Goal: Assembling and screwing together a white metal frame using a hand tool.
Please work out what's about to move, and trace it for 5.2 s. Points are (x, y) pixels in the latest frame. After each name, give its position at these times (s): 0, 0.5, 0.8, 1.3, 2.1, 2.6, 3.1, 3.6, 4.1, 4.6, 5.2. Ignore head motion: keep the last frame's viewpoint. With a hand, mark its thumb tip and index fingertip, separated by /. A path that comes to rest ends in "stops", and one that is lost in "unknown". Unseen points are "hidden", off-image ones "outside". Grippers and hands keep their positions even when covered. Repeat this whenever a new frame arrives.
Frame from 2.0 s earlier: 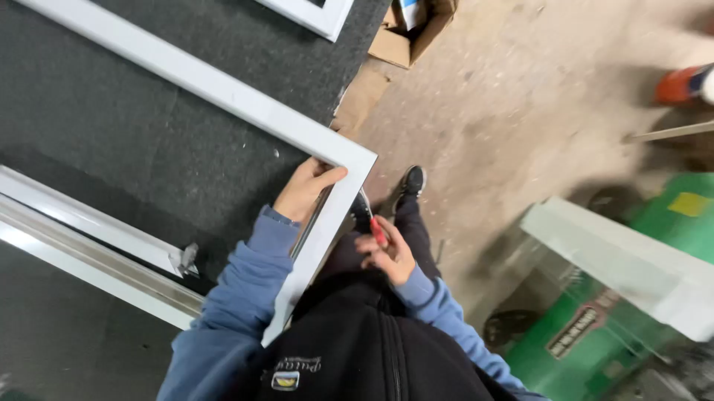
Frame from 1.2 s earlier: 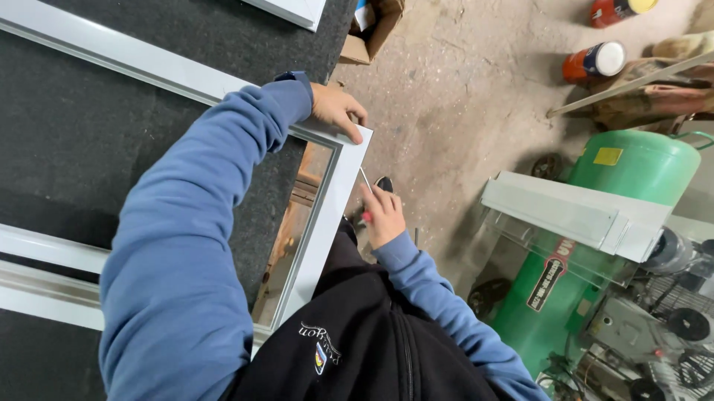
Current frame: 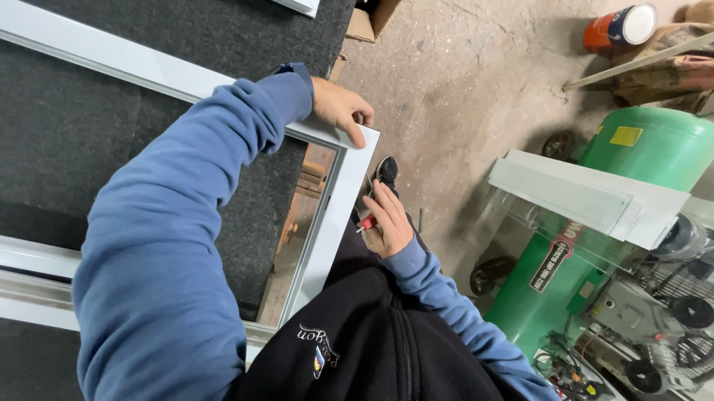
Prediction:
red T-handle hex key: (368, 218) (377, 213) (380, 212) (389, 199) (386, 199) (387, 203) (375, 206) (364, 193) (348, 201) (345, 212) (355, 226)
large white metal frame: (173, 76) (172, 71) (174, 72) (192, 64) (193, 75) (198, 73) (195, 63) (204, 58) (170, 46) (161, 37) (165, 37)
left hand: (361, 146)/(360, 131) (354, 149)/(360, 131) (358, 149)/(360, 135) (386, 134)/(373, 126) (383, 119)/(387, 116) (368, 140)/(373, 118) (336, 134)/(341, 100) (335, 128)/(344, 99) (329, 114)/(373, 121) (334, 117)/(349, 113) (330, 117)/(340, 109)
right hand: (369, 219)/(368, 197) (371, 221)/(384, 204) (377, 220)/(387, 203) (407, 200)/(398, 193) (420, 194)/(399, 194) (427, 184)/(398, 187) (398, 210)/(401, 186) (391, 183)/(389, 166) (372, 199)/(371, 188) (371, 191)/(371, 181) (365, 202)/(376, 198)

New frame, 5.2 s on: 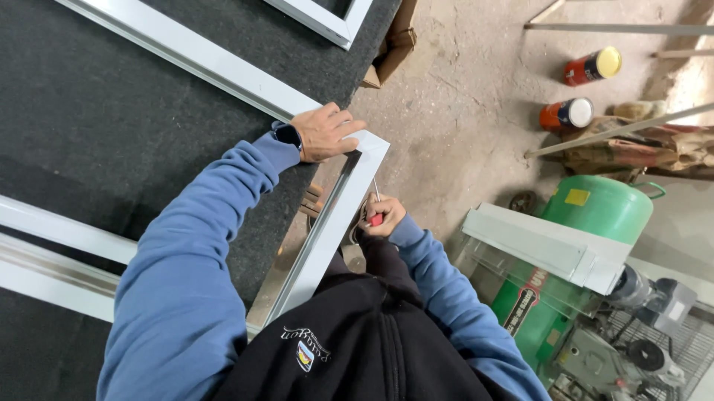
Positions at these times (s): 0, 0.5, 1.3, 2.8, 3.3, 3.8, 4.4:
red T-handle hex key: (377, 215) (375, 218) (230, 123) stops
large white metal frame: (218, 67) (219, 56) (83, 221) outside outside outside outside
left hand: (341, 146)/(351, 138) (344, 131)/(355, 125) (174, 223)/(120, 245) unknown
right hand: (363, 226)/(373, 222) (373, 226)/(371, 214) (274, 135)/(249, 90) (334, 326)/(257, 293) (295, 104)/(265, 15) outside outside

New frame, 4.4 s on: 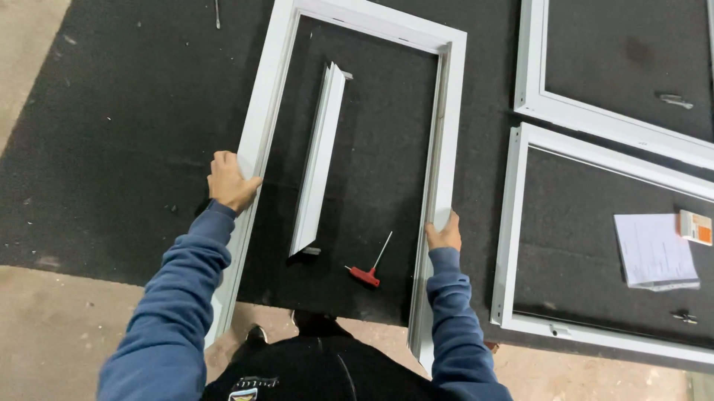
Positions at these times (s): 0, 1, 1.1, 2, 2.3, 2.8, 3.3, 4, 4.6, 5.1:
large white metal frame: (444, 167) (424, 199) (424, 199) (432, 238) (423, 229) (421, 229) (427, 253) (283, 207) (289, 206) (298, 217)
short white mitered metal profile: (318, 159) (375, 305) (390, 347) (351, 346) (367, 343) (368, 337) (359, 334) (392, 336) (386, 338) (383, 334)
left hand: (258, 180)/(236, 160) (323, 322)/(346, 307) (312, 347)/(332, 310) (406, 316)/(440, 312) (409, 312)/(433, 312) (413, 311)/(429, 314) (405, 315)/(423, 309) (322, 338)/(328, 315) (274, 313)/(292, 321) (286, 318)/(316, 319)
right hand: (428, 224)/(452, 208) (395, 281)/(401, 250) (405, 322)/(412, 284) (404, 326)/(392, 312) (405, 329)/(395, 313) (406, 328)/(398, 314) (409, 321)/(400, 304) (297, 336)/(298, 320) (297, 331)/(300, 324) (299, 322)/(302, 317)

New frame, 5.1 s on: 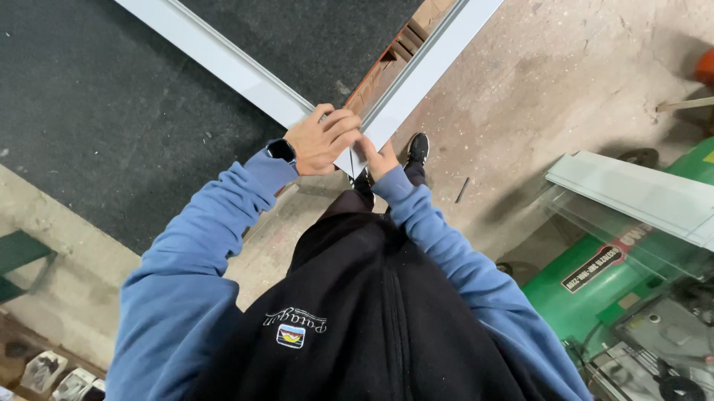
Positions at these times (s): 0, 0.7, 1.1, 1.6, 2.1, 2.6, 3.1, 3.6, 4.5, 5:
red T-handle hex key: outside outside outside outside outside outside outside (424, 31) outside outside
large white metal frame: (229, 65) (161, 34) outside outside outside outside outside outside outside outside
short white mitered metal profile: (424, 72) (445, 76) (361, 141) (396, 113) (385, 104) (373, 120) outside stops
left hand: (335, 155)/(355, 130) (320, 191)/(332, 146) (405, 31)/(403, 4) outside outside outside (326, 82)/(310, 42) (379, 89)/(376, 65) outside outside
right hand: (364, 139)/(364, 132) (401, 121)/(399, 110) (430, 74)/(417, 74) (402, 104)/(400, 100) (404, 97)/(392, 103) (404, 93)/(399, 95) (448, 132)/(447, 125) (403, 79)/(390, 41) (461, 38)/(452, 11) outside

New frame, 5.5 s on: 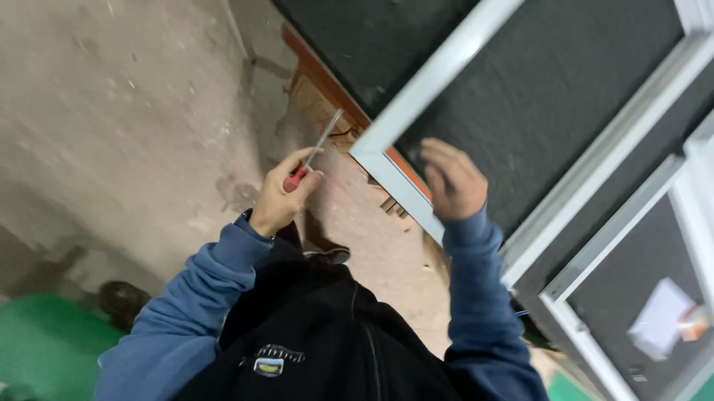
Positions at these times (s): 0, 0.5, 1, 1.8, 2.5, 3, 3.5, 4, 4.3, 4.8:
red T-handle hex key: (299, 175) (341, 241) (352, 250) (411, 172) (373, 202) (378, 205) (382, 205) (388, 201) (384, 200) (381, 204)
large white metal frame: (446, 67) (591, 34) (571, 19) outside outside (390, 22) (390, 26) (392, 21) (395, 19) (399, 14)
left hand: (321, 180)/(321, 156) (353, 247)/(357, 240) (371, 275)/(375, 262) (369, 184)/(363, 121) (347, 116)/(357, 96) (356, 123)/(368, 107) (357, 123)/(368, 106) stops
right hand: (426, 166)/(422, 154) (418, 129)/(438, 138) (421, 151)/(457, 166) (413, 180)/(442, 123) (362, 199)/(365, 185) (369, 193)/(373, 182) (369, 194)/(372, 182) (376, 186)/(380, 174) (372, 186)/(375, 178) (386, 197)/(384, 195)

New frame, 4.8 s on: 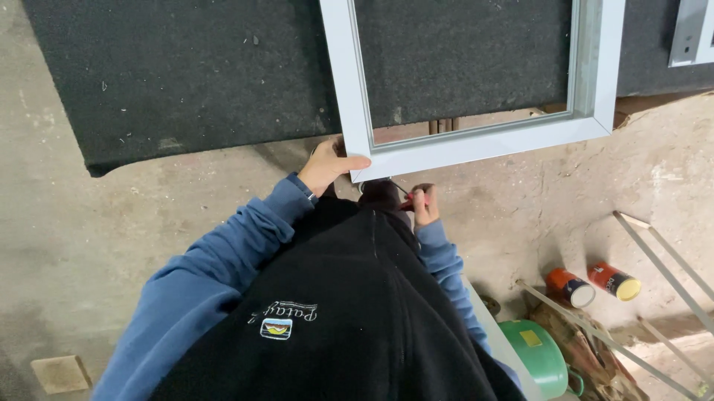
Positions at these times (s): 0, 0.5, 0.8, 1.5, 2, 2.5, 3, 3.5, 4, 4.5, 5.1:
red T-handle hex key: (415, 200) (417, 203) (419, 203) (418, 202) (418, 204) (419, 205) (422, 201) (421, 203) (417, 204) (417, 211) (409, 215)
left hand: (365, 162)/(367, 142) (366, 162)/(367, 141) (367, 164)/(368, 144) (369, 164)/(369, 146) (368, 167)/(370, 148) (360, 183)/(356, 185) (362, 184)/(353, 182) (367, 172)/(368, 151) stops
right hand: (416, 193)/(414, 191) (412, 211)/(434, 191) (412, 217)/(428, 191) (420, 206)/(419, 199) (414, 219)/(434, 189) (401, 224)/(434, 187) (424, 204)/(423, 192) (434, 185)/(425, 178) (429, 197)/(419, 190) (410, 210)/(418, 200) (410, 218)/(400, 207)

